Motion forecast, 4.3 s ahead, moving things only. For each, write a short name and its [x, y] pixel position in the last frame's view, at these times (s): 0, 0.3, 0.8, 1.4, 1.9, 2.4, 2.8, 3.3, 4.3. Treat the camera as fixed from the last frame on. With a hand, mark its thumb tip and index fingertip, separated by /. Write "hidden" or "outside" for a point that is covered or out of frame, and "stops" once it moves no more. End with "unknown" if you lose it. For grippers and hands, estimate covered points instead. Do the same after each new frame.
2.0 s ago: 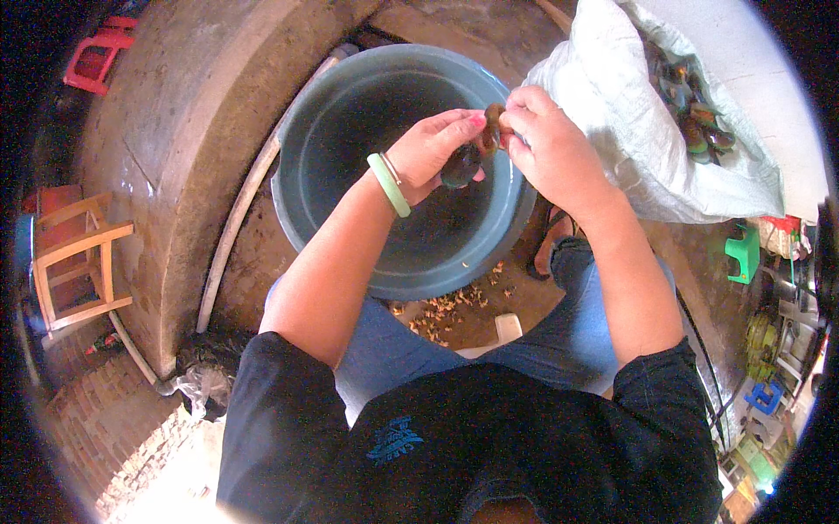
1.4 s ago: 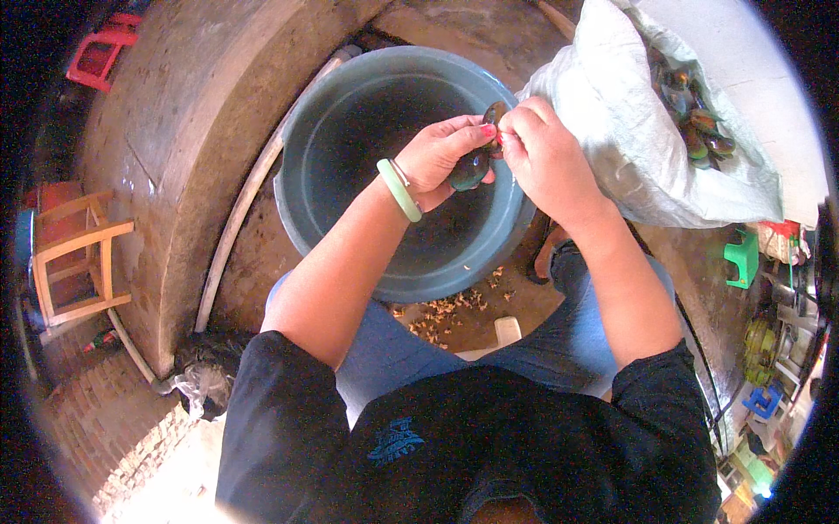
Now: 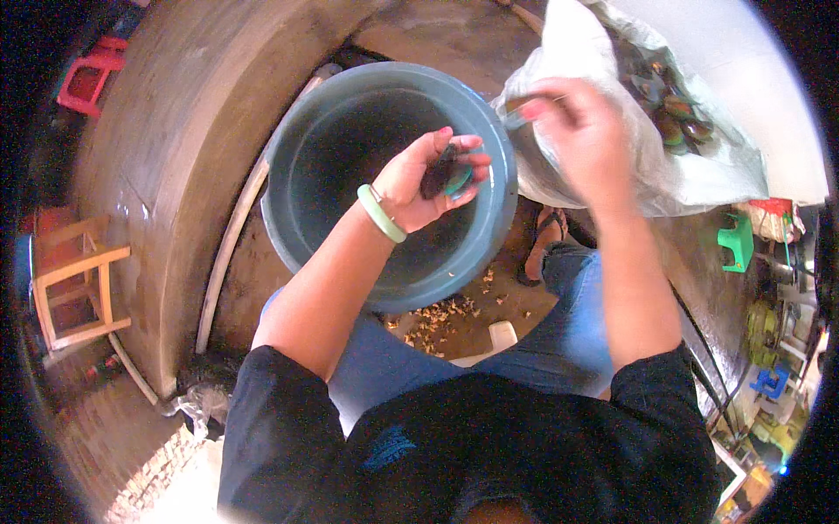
green-brown mussel: [522, 110] [648, 98] hidden hidden hidden hidden hidden hidden hidden
green mussel: [455, 177] [451, 163] [470, 117] [467, 124] [457, 123] [455, 126] [461, 128] [465, 134] [478, 124]
dark brown-green mussel: [435, 176] [429, 167] [433, 168] [438, 168] hidden hidden hidden [455, 183] [461, 184]
left hand: [443, 134]/[469, 145] [428, 128]/[453, 134] [440, 124]/[454, 126] [453, 132]/[469, 118] [467, 134]/[464, 118] [467, 139]/[470, 131] [469, 146]/[472, 140] [472, 153]/[472, 159] [476, 138]/[487, 137]
right hand: [540, 107]/[545, 89] [607, 93]/[616, 72] [471, 133]/[478, 118] [490, 142]/[481, 107] [482, 152]/[472, 121] [486, 140]/[476, 126] [485, 146]/[479, 132] [488, 157]/[486, 147] [488, 144]/[490, 135]

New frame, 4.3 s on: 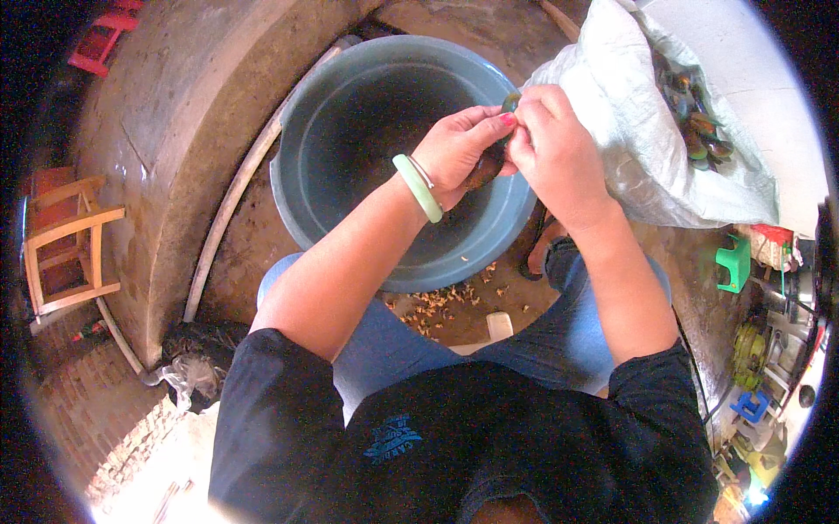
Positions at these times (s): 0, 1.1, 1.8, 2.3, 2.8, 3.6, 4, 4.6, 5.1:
green mussel: [511, 107] [488, 116] [480, 117] [640, 72] hidden hidden hidden hidden hidden
dark brown-green mussel: [485, 166] [460, 156] [453, 158] [455, 149] [473, 129] [494, 117] stops
left hand: [507, 121]/[517, 122] [474, 105]/[496, 122] [467, 104]/[483, 127] [444, 108]/[465, 114] [464, 107]/[487, 110] [483, 111]/[499, 111] [489, 117]/[503, 112] [500, 135]/[489, 98] [500, 138]/[491, 100]
right hand: [520, 129]/[523, 120] [532, 187]/[537, 187] [517, 216]/[528, 207] [627, 88]/[641, 65] [495, 132]/[495, 110] [520, 149]/[509, 110] [522, 152]/[508, 115] [517, 151]/[508, 114] [515, 156]/[508, 121]

